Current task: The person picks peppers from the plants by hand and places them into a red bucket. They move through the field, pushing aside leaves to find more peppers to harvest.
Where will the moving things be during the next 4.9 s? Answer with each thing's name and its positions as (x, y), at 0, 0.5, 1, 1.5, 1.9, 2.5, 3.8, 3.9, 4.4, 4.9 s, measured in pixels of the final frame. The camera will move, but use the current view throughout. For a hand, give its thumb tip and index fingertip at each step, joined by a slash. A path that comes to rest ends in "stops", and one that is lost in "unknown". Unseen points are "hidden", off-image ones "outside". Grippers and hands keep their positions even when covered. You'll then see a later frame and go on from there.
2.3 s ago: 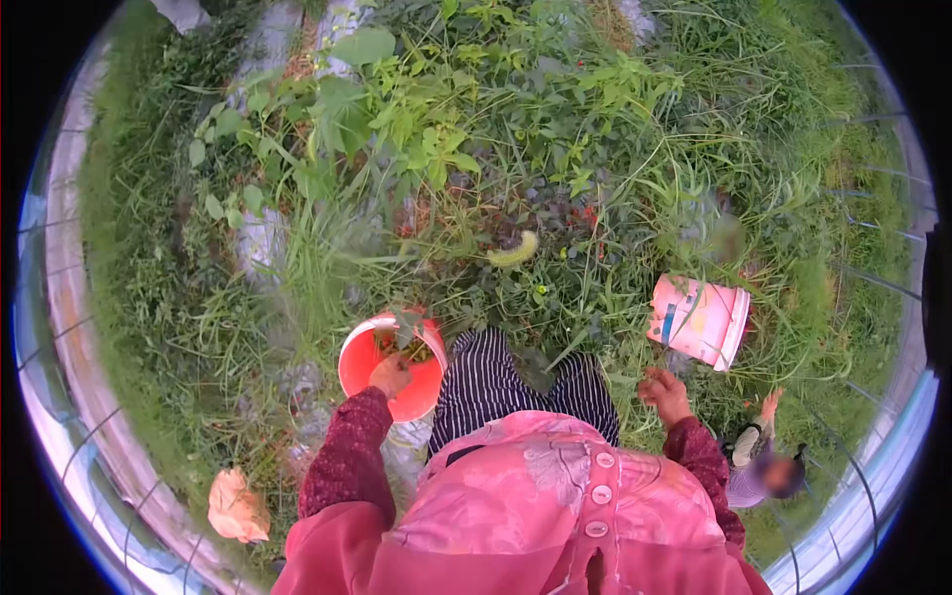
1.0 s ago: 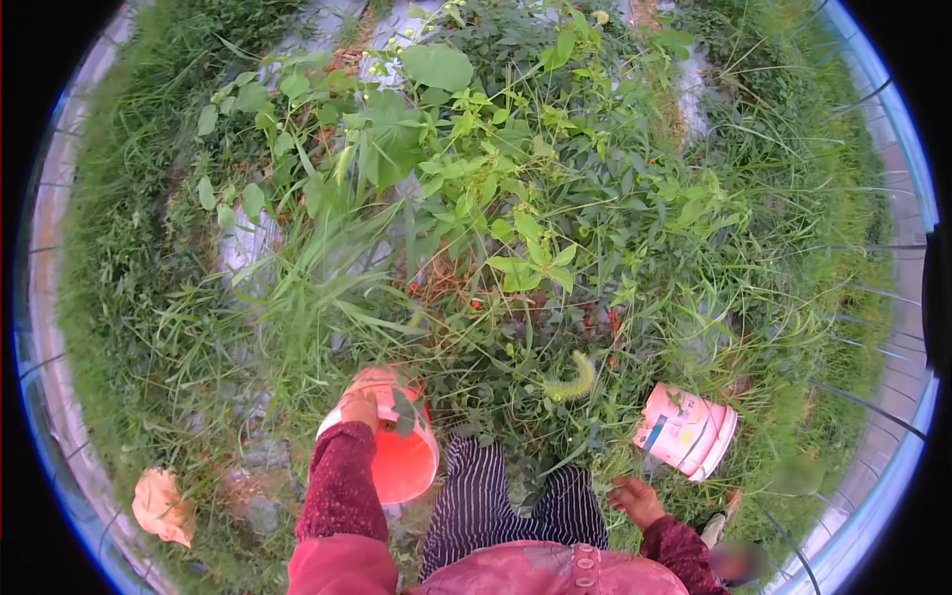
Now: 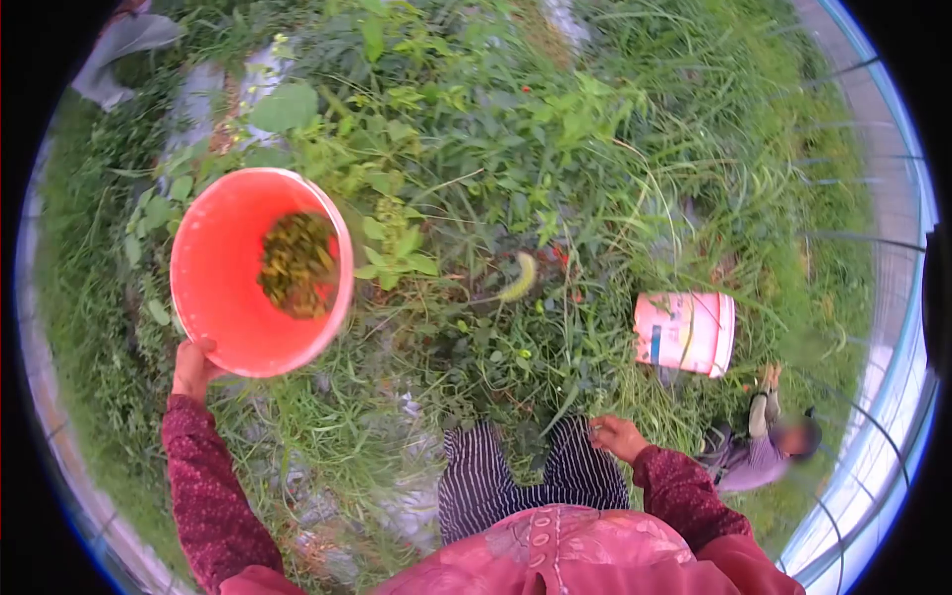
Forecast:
red plastic bucket: (262, 272) (287, 227) (281, 214) stops
left hand: (214, 344)/(221, 335) (298, 290)/(303, 291) (368, 354)/(368, 350) (343, 403)/(344, 401) (340, 393)/(342, 394) (439, 193)/(433, 154) (524, 139)/(520, 126) (524, 150)/(522, 139) (517, 127)/(525, 121) (580, 131)/(592, 130)
right hand: (596, 435)/(592, 425) (594, 448)/(590, 441) (599, 440)/(595, 429) (649, 422)/(646, 409) (650, 402)/(646, 394) (657, 220)/(646, 218) (547, 175)/(545, 175) (564, 141)/(557, 142) (570, 141)/(563, 147) (556, 190)/(545, 180)

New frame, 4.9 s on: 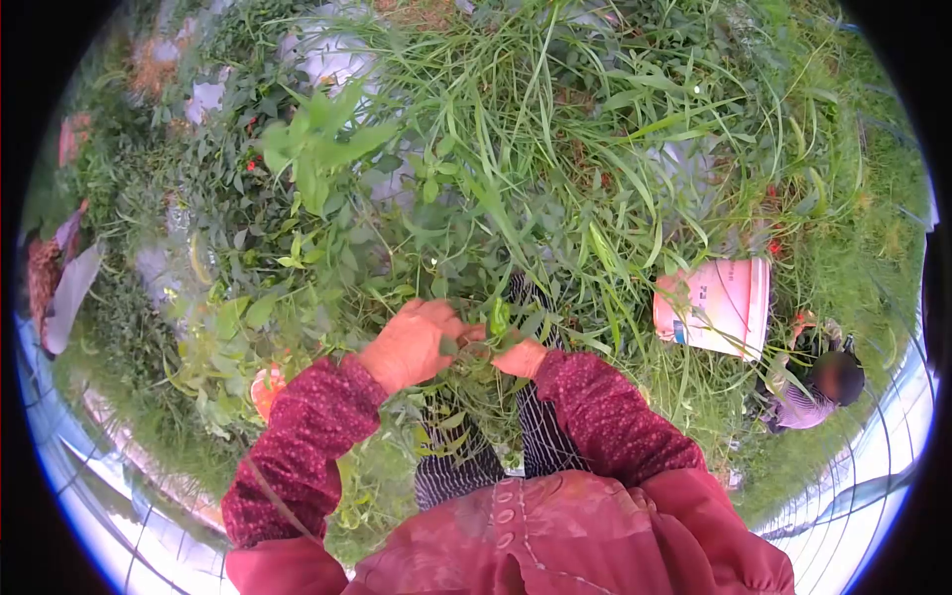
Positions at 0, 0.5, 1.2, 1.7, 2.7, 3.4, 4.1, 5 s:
handful of green peppers: hidden hidden (490, 351) (518, 407) (468, 328) (387, 237) hidden hidden
left hand: (445, 363)/(465, 330) (429, 404)/(434, 380) (477, 371)/(480, 333) (509, 394)/(514, 372) (476, 338)/(472, 295) (410, 241)/(409, 226) (478, 324)/(480, 314) (485, 335)/(480, 331)
right hand: (474, 351)/(460, 339) (488, 337)/(475, 322) (486, 339)/(466, 325) (482, 354)/(471, 330) (479, 331)/(472, 313) (505, 331)/(502, 329) (476, 288)/(473, 282) (455, 285)/(438, 257)

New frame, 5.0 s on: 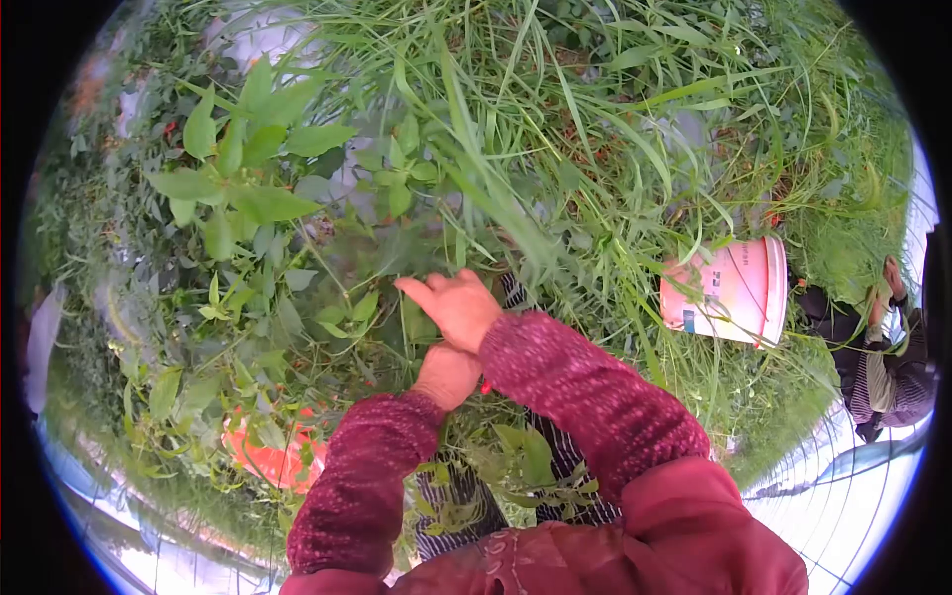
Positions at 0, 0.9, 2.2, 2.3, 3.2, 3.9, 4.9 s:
handful of green peppers: hidden hidden hidden hidden (333, 408) (327, 478) (302, 501)
left hand: (479, 365)/(472, 360) (345, 335)/(340, 296) (499, 404)/(487, 382) (504, 411)/(491, 387) (334, 418)/(323, 390) (334, 482)/(323, 465) (262, 455)/(256, 431)
right hand: (436, 312)/(409, 277) (496, 326)/(488, 319) (388, 426)/(377, 429) (410, 418)/(398, 420) (370, 387)/(364, 370) (352, 431)/(350, 417) (362, 488)/(363, 477)

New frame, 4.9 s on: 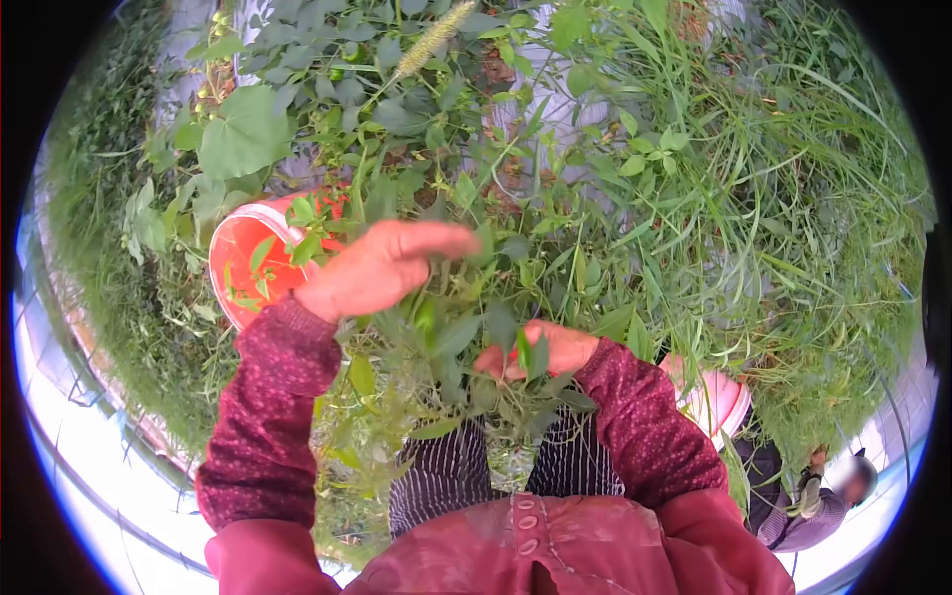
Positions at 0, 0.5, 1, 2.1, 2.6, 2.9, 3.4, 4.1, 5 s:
handful of green peppers: (443, 359) (426, 366) (427, 379) (505, 247) (517, 309) (497, 337) (346, 322) (288, 310) hidden
left hand: (419, 271)/(460, 240) (413, 372)/(461, 337) (443, 403)/(480, 361) (494, 264)/(482, 245) (495, 303)/(515, 285) (472, 333)/(495, 310) (374, 302)/(356, 270) (311, 310)/(299, 273) (269, 316)/(256, 304)
right hand: (503, 377)/(481, 366) (521, 354)/(504, 350) (514, 360)/(495, 352) (491, 412)/(489, 404) (494, 404)/(495, 397) (491, 400)/(495, 392) (500, 351)/(483, 326) (285, 319)/(269, 271) (320, 271)/(310, 242)

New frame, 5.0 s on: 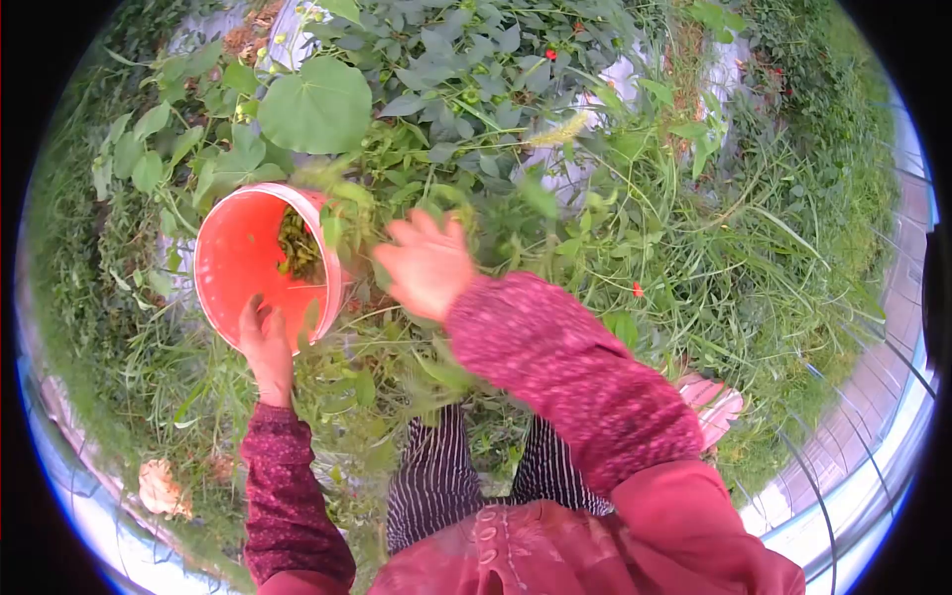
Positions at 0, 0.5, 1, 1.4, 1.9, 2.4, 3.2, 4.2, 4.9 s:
handful of green peppers: hidden hidden hidden hidden (568, 343) (568, 343) hidden (559, 385) (520, 376)
left hand: (277, 313)/(261, 295) (479, 273)/(489, 253) (576, 275)/(584, 260) (587, 306)/(578, 287) (582, 387)/(586, 366) (591, 393)/(590, 372) (568, 393)/(569, 373) (542, 407)/(546, 389) (498, 392)/(498, 378)
right hand: (396, 284)/(384, 253) (563, 359)/(544, 341) (565, 376)/(555, 360) (590, 359)/(577, 349) (567, 352)/(552, 343) (565, 361)/(564, 355) (554, 369)/(557, 365) (563, 380)/(545, 356) (568, 363)/(572, 363)

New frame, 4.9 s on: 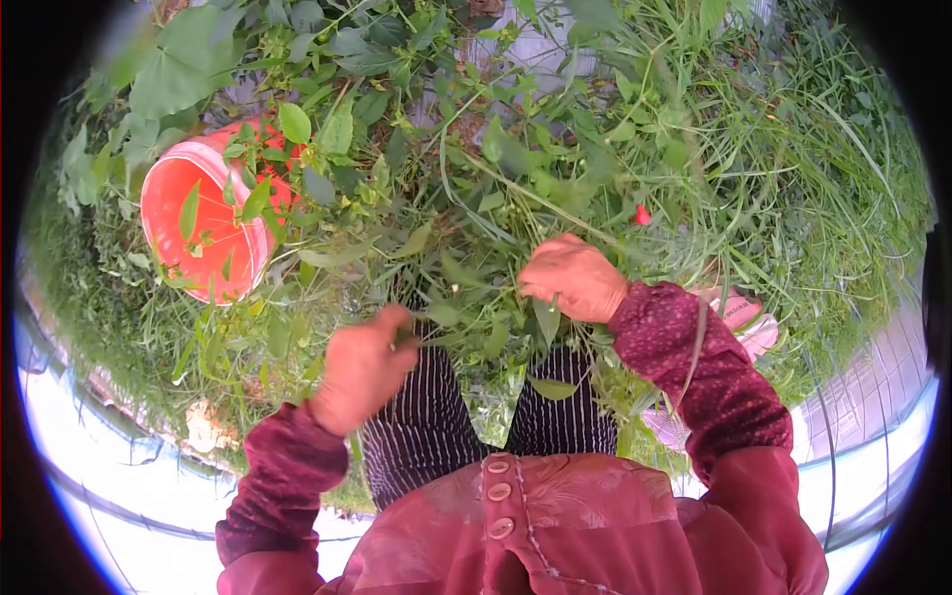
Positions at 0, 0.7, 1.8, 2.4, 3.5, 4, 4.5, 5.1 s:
handful of green peppers: (402, 336) (448, 272) (598, 308) hidden (210, 138) hidden hidden hidden
left hand: (412, 338)/(412, 318) (458, 283)/(469, 275) (568, 328)/(573, 302) (474, 135)/(460, 128) (230, 143)/(228, 131) (268, 141)/(265, 124) (336, 19)/outside (395, 215)/(397, 153)
right hand: (523, 291)/(530, 289) (572, 204)/(552, 220) (537, 327)/(533, 310) (561, 314)/(566, 304) (545, 306)/(555, 295) (533, 310)/(545, 300) (552, 311)/(557, 296) (601, 269)/(602, 261)

